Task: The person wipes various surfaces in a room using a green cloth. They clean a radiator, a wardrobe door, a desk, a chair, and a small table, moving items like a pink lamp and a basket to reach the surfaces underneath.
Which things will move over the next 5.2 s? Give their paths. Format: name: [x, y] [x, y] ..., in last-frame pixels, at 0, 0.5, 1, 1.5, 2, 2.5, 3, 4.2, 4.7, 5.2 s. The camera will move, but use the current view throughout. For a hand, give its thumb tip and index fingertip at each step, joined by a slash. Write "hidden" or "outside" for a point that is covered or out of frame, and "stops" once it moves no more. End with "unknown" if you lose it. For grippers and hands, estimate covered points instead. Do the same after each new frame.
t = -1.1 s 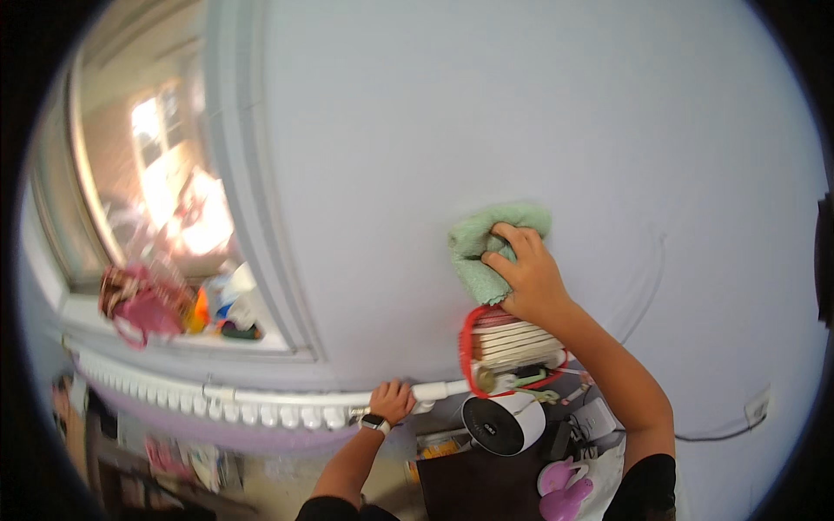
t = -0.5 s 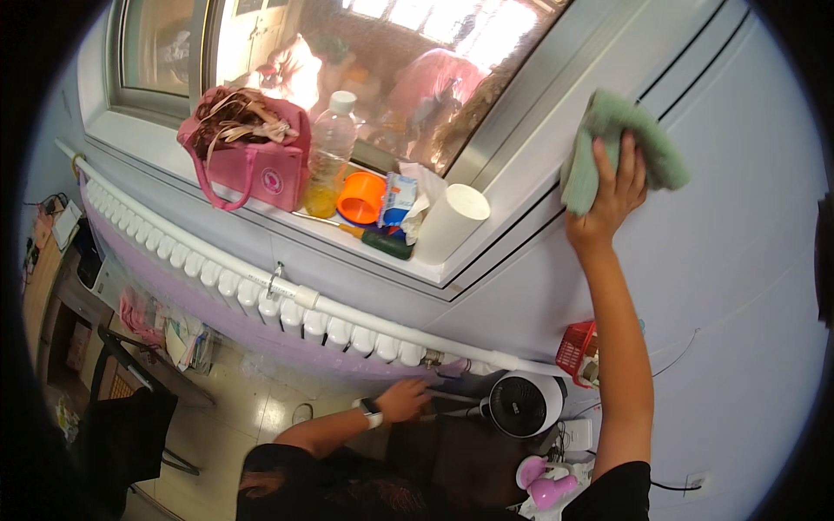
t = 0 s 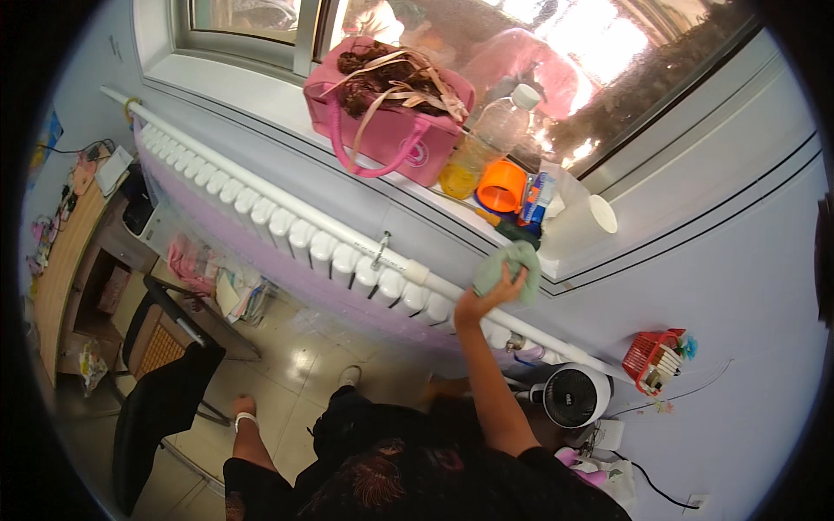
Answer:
green cloth: [508, 271] [386, 239] [420, 264] [298, 192] [247, 164] [212, 127] [183, 123] [166, 116] [269, 103] [169, 72]
black office chair with woven seat pad: [163, 371] [163, 371] [163, 371] [163, 371] [138, 373] [128, 345] [139, 339] [141, 348] [147, 335] [136, 349]
left hand: [258, 399]/[257, 398] [308, 407]/[305, 403] [309, 408]/[308, 406] [203, 419]/[209, 409] [135, 482]/[137, 466] [132, 468]/[145, 471] [125, 465]/[139, 471] [132, 461]/[146, 465] [113, 430]/[128, 435] [144, 478]/[154, 471]
right hand: [484, 276]/[506, 263] [384, 274]/[373, 246] [413, 300]/[405, 267] [285, 216]/[277, 186] [219, 186]/[231, 149] [183, 140]/[196, 124] [160, 126]/[163, 115] [169, 113]/[172, 110] [260, 127]/[274, 96] [161, 83]/[168, 71]

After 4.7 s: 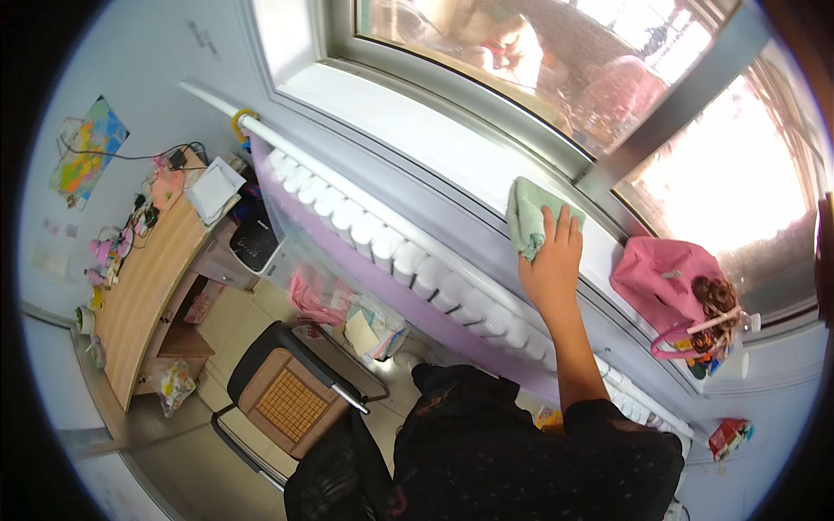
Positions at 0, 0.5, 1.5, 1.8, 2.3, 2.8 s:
green cloth: [538, 216] [304, 84] [403, 253] [378, 262] [373, 474] outside
black office chair with woven seat pad: [317, 432] [299, 445] [307, 451] [310, 454] [308, 509] outside
right hand: [525, 245]/[546, 209] [293, 99]/[301, 82] [416, 276]/[396, 255] [387, 287]/[372, 268] [381, 483]/[369, 478] outside

